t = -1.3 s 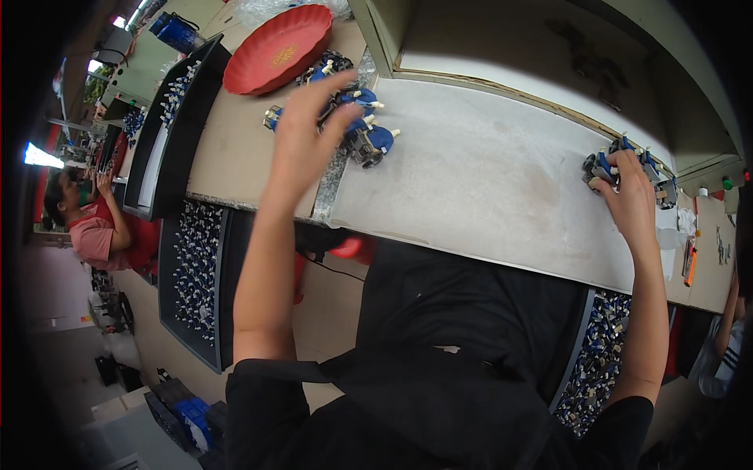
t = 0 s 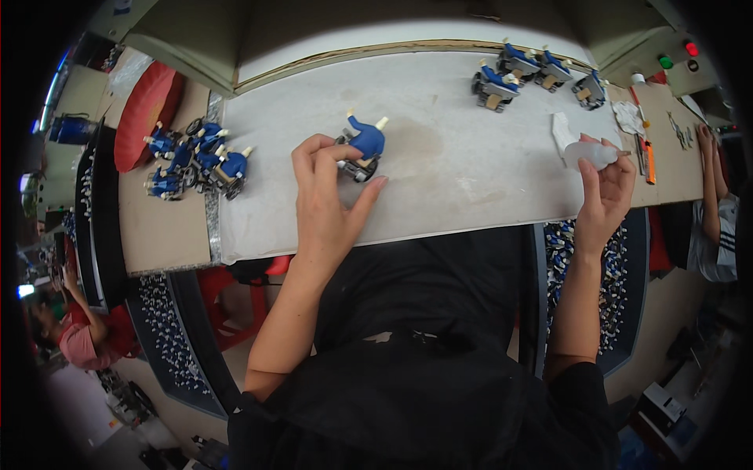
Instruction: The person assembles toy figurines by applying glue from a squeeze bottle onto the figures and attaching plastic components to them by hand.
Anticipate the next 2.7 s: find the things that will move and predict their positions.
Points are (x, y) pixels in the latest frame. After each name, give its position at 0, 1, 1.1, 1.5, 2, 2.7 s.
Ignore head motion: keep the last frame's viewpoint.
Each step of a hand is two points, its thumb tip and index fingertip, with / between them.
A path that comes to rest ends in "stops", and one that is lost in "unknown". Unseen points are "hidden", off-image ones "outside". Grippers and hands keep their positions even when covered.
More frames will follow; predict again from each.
blue wheelchair toy figurine: (361, 148) (357, 173) (357, 173) (359, 167) stops
translucent glue squeeze bottle: (591, 155) (502, 184) (501, 184) (506, 190) (443, 220) (435, 221)
left hand: (371, 180)/(348, 154) (363, 208)/(330, 173) (357, 206)/(318, 151) (361, 197)/(343, 150) (362, 198)/(354, 154) (363, 199)/(358, 156)
right hand: (583, 159)/(604, 145) (490, 197)/(518, 168) (490, 196)/(514, 168) (487, 197)/(513, 178) (420, 234)/(447, 206) (417, 232)/(439, 210)

